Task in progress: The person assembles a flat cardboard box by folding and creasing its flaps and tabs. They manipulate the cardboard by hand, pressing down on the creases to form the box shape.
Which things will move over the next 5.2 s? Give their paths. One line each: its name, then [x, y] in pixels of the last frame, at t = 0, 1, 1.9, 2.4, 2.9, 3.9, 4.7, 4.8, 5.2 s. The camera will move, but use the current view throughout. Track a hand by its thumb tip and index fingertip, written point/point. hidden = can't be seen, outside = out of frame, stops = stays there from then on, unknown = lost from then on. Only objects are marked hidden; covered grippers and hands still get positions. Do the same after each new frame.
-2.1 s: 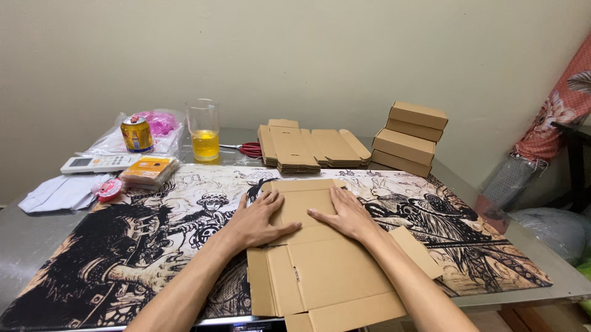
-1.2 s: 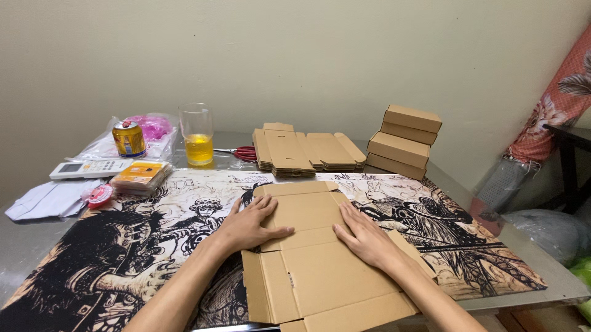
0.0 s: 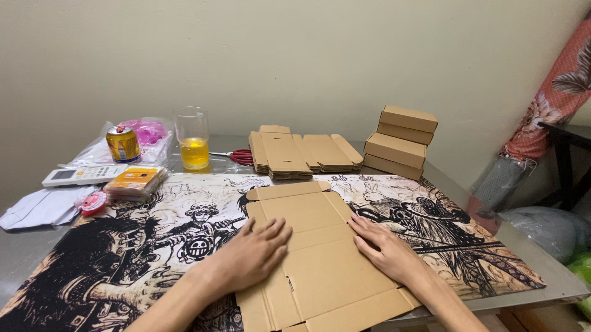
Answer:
flat brown cardboard box blank: [312, 253] [316, 255] [311, 186] [290, 199] [306, 211] [296, 204] stops
left hand: [288, 252]/[293, 228] [309, 324]/[326, 300] [177, 228]/[170, 232] [213, 224]/[216, 217] [232, 238]/[223, 208] [284, 289]/[289, 267] [252, 256]/[244, 239] [253, 257]/[245, 242] [255, 261]/[249, 233]
right hand: [357, 241]/[348, 221] [378, 244]/[370, 227] [422, 219]/[411, 211] [371, 244]/[371, 227] [379, 227]/[381, 214] [370, 240]/[371, 226] [376, 237]/[377, 220] [377, 237]/[379, 220] [372, 237]/[373, 220]

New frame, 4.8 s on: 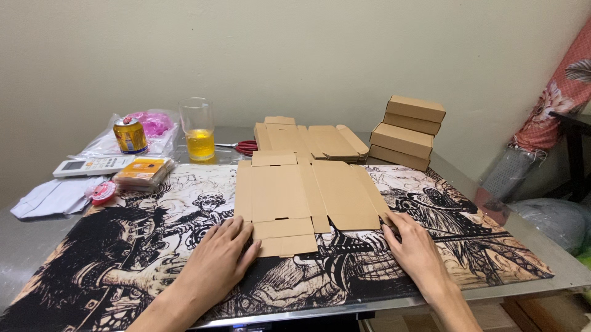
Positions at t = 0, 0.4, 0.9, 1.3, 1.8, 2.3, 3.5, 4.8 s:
flat brown cardboard box blank: [306, 196] [305, 196] [313, 200] [313, 199] [313, 200] [312, 199] [324, 203] [328, 206]
left hand: [260, 247]/[252, 232] [263, 251]/[256, 224] [275, 260]/[264, 237] [274, 261]/[266, 230] [275, 261]/[266, 228] [276, 265]/[277, 234] [280, 272]/[284, 244] [283, 272]/[281, 244]
right hand: [384, 227]/[386, 211] [379, 228]/[380, 211] [387, 227]/[389, 210] [390, 226]/[387, 211] [389, 232]/[375, 212] [382, 233]/[369, 213] [352, 242]/[334, 224] [329, 247]/[321, 228]

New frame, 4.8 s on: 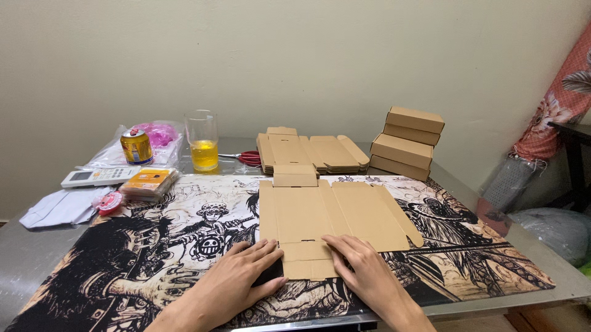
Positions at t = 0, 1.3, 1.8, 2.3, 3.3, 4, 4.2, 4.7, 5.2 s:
flat brown cardboard box blank: [330, 216] [330, 221] [329, 218] [330, 219] [339, 238] [340, 247] [339, 245] [328, 246] [326, 246]
left hand: [286, 281]/[284, 253] [286, 287]/[299, 262] [290, 289]/[296, 270] [290, 290]/[299, 279] [306, 318]/[313, 310] [280, 219]/[270, 221] [274, 219]/[270, 218] [271, 212]/[273, 211] [279, 212]/[273, 208]
right hand: [331, 257]/[323, 238] [321, 264]/[313, 248] [327, 262]/[325, 255] [321, 270]/[327, 275] [312, 291]/[299, 277] [291, 265]/[278, 263] [288, 223]/[285, 214] [275, 216]/[272, 202] [286, 212]/[284, 200]

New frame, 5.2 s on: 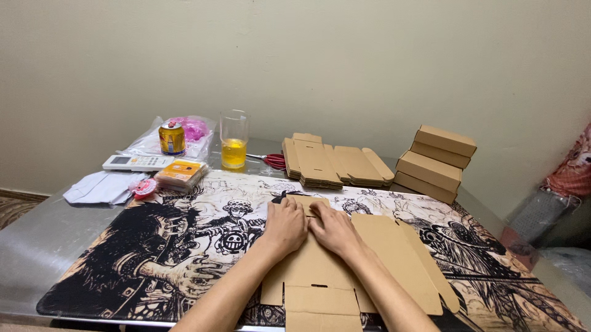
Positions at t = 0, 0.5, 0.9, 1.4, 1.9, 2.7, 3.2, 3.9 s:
flat brown cardboard box blank: [347, 258] [348, 260] [348, 258] [349, 258] [347, 252] [328, 252] stops
left hand: [305, 218]/[298, 213] [305, 217]/[302, 216] [305, 216]/[304, 218] [302, 224]/[301, 223] [309, 224]/[298, 219] [302, 216]/[290, 219] [318, 222]/[318, 218] [324, 226]/[324, 222]
right hand: [312, 219]/[310, 207] [328, 220]/[322, 207] [334, 219]/[321, 210] [333, 220]/[319, 214] [331, 221]/[317, 213] [335, 224]/[320, 213] [341, 222]/[324, 213] [362, 227]/[347, 215]

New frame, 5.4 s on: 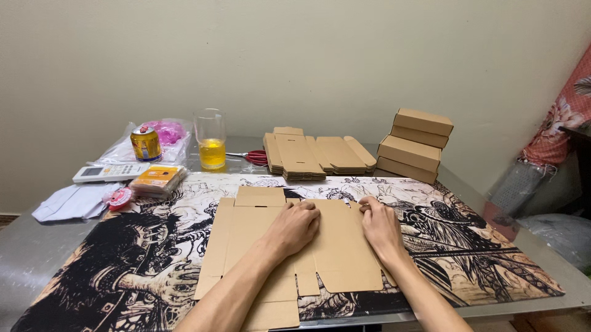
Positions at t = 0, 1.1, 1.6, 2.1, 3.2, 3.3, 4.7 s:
flat brown cardboard box blank: [299, 243] [299, 245] [299, 244] [300, 244] [299, 245] [299, 245] [310, 237]
left hand: [318, 221]/[316, 225] [320, 220]/[318, 222] [320, 220]/[319, 221] [319, 220]/[318, 222] [320, 219]/[315, 222] [320, 219]/[315, 222] [283, 268]/[280, 233]
right hand: [372, 214]/[358, 208] [366, 221]/[347, 210] [366, 229]/[351, 213] [366, 239]/[354, 210] [380, 261]/[365, 230] [382, 263]/[366, 234] [360, 258]/[350, 234]

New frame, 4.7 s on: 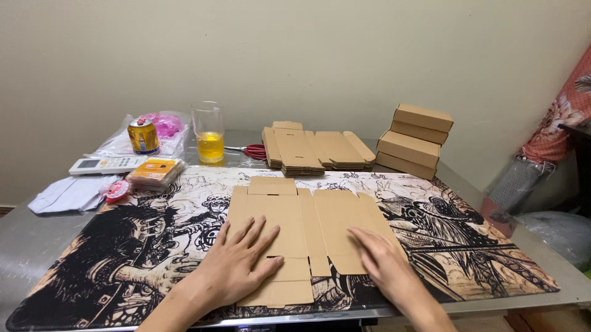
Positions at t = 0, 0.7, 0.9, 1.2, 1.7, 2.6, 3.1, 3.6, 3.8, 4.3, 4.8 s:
flat brown cardboard box blank: [308, 231] [332, 237] stops
left hand: [281, 262]/[278, 227] [312, 273]/[307, 236] [311, 271]/[308, 235] [309, 267]/[301, 232] stops
right hand: [359, 253]/[349, 229] [321, 230]/[319, 211] [317, 227]/[315, 208] [315, 226]/[316, 206] [312, 228]/[316, 206] [327, 242]/[322, 225] [341, 259]/[333, 243] stops

